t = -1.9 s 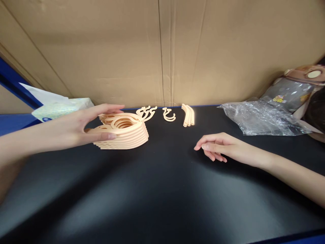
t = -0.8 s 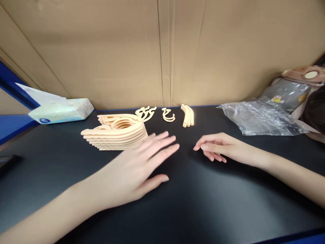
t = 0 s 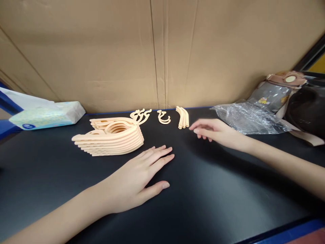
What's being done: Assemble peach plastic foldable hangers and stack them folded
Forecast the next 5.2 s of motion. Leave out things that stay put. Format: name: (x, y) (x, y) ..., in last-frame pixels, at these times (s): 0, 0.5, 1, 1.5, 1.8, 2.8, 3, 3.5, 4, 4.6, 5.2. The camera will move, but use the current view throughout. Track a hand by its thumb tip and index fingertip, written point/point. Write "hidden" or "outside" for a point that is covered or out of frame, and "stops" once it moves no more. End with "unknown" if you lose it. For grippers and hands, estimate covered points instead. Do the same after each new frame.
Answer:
peach curved hanger arm: (184, 117) hidden hidden hidden hidden hidden hidden (184, 118) (191, 118) (202, 137) (177, 165)
peach curved hanger arm: (187, 117) hidden hidden hidden hidden hidden hidden (187, 118) (194, 117) (203, 134) (177, 160)
left hand: (166, 184)/(176, 158) (166, 185)/(175, 159) (166, 185)/(174, 158) (166, 185)/(173, 158) (166, 185)/(174, 158) (166, 185)/(174, 158) (166, 185)/(174, 158) (166, 186)/(174, 158) (165, 186)/(174, 158) (165, 185)/(174, 159) (164, 175)/(174, 165)
right hand: (194, 131)/(190, 132) (179, 125)/(175, 118) (177, 128)/(175, 117) (175, 128)/(173, 119) (173, 129)/(172, 122) (175, 126)/(176, 122) (174, 125)/(177, 122) (180, 114)/(180, 118) (188, 117)/(195, 121) (209, 138)/(212, 137) (185, 167)/(177, 161)

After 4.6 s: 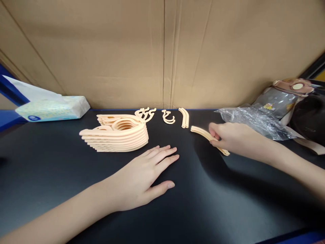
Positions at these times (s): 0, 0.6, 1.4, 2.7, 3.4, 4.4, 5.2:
peach curved hanger arm: (208, 138) (184, 165) (183, 167) (187, 171) stops
peach curved hanger arm: (209, 136) (184, 160) (184, 162) (188, 162) stops
peach hanger hook: (167, 119) (167, 119) (167, 119) (166, 118) (170, 132) (169, 147) (174, 146)
left hand: (172, 184)/(181, 158) (171, 174)/(181, 164) (168, 171)/(183, 165) (173, 180)/(184, 167) (174, 176)/(180, 161) (166, 160)/(173, 155) (141, 102)/(137, 105)
right hand: (215, 140)/(219, 139) (192, 168)/(183, 161) (191, 172)/(185, 164) (170, 121)/(171, 123) (174, 140)/(175, 141) (175, 154)/(180, 156) (196, 148)/(197, 153)

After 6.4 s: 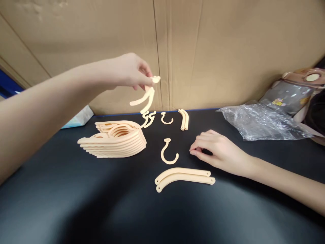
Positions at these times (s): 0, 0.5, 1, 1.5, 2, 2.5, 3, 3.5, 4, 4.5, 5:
pair of peach S-shaped hanger connectors: (147, 95) (180, 163) (183, 147) (183, 145) (183, 146) (182, 148) (183, 151) (183, 154) (183, 153) (197, 142) (196, 142)
left hand: (155, 85)/(148, 85) (195, 152)/(192, 153) (174, 146)/(176, 150) (170, 152)/(169, 146) (169, 152)/(166, 144) (170, 153)/(171, 150) (170, 155)/(173, 156) (172, 156)/(173, 156) (171, 157)/(173, 154) (180, 176)/(180, 164) (177, 172)/(180, 166)
right hand: (194, 150)/(194, 155) (193, 151)/(191, 150) (199, 137)/(199, 139) (196, 141)/(200, 143) (198, 145)/(203, 145) (195, 149)/(200, 147) (196, 151)/(192, 146) (195, 154)/(194, 153) (195, 153)/(196, 153) (204, 140)/(204, 142) (202, 140)/(199, 139)

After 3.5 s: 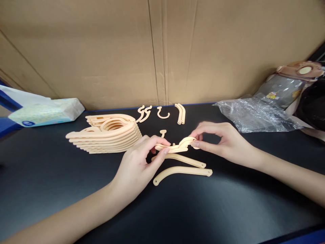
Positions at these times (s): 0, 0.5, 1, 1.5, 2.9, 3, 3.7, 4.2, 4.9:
peach hanger hook: (163, 135) (163, 135) (163, 135) (163, 135) (163, 135) (163, 135) (166, 142) stops
pair of peach S-shaped hanger connectors: (179, 146) (180, 146) (194, 135) (193, 135) (191, 136) stops
left hand: (168, 149)/(169, 148) (167, 149)/(169, 146) (177, 168)/(177, 156) (174, 165)/(177, 159) (175, 166)/(178, 159) (177, 166)/(178, 157) (172, 158)/(175, 154) (164, 150)/(171, 150) (159, 151)/(164, 151)
right hand: (192, 145)/(191, 144) (192, 144)/(193, 144) (201, 131)/(200, 134) (199, 133)/(196, 132) (198, 133)/(194, 132) (198, 133)/(195, 132) (197, 134)/(195, 132) (202, 125)/(196, 126) (201, 127)/(198, 126)

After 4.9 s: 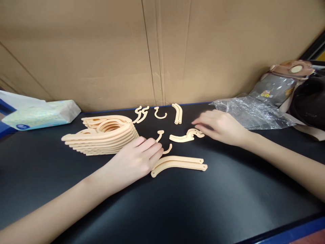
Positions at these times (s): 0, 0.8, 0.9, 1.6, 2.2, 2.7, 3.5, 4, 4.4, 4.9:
peach curved hanger arm: (179, 164) (179, 164) (179, 164) (179, 164) (179, 164) (180, 170) (192, 195) (163, 192) (145, 196) (158, 175)
peach hanger hook: (162, 144) (177, 172) (178, 174) (180, 169) (188, 136) (184, 138) (182, 144) (182, 144) (181, 144) (183, 147)
left hand: (155, 151)/(161, 151) (173, 182)/(174, 179) (173, 185)/(175, 180) (165, 172)/(169, 175) (155, 152)/(151, 164) (159, 178)/(155, 181) (165, 174)/(164, 174) (155, 154)/(160, 154) (155, 155)/(163, 158) (161, 175)/(163, 172)
right hand: (197, 126)/(194, 126) (186, 156)/(177, 155) (186, 160)/(177, 158) (184, 156)/(178, 155) (186, 144)/(191, 146) (184, 144)/(186, 147) (181, 155)/(181, 148) (181, 149)/(180, 147) (181, 147)/(179, 147) (182, 153)/(186, 152)

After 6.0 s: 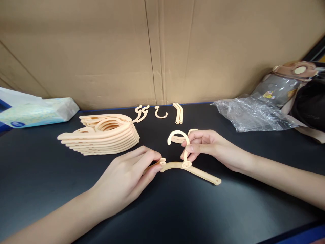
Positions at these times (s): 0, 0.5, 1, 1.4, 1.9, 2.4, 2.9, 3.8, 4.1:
peach curved hanger arm: (158, 163) (148, 165) (151, 165) (158, 162) (163, 163) (167, 165) (168, 165) stops
left hand: (156, 165)/(161, 164) (158, 164)/(161, 160) (155, 166)/(160, 167) (161, 165)/(163, 166) (161, 167)/(169, 164) (161, 168)/(177, 160) (162, 167)/(176, 159) (159, 166)/(168, 165) (162, 167)/(169, 165)
right hand: (184, 148)/(185, 150) (183, 147)/(184, 148) (183, 150)/(185, 148) (185, 154)/(185, 151) (186, 143)/(181, 140) (185, 145)/(181, 142) (183, 145)/(184, 145) (182, 147)/(188, 145) (183, 147)/(190, 144)

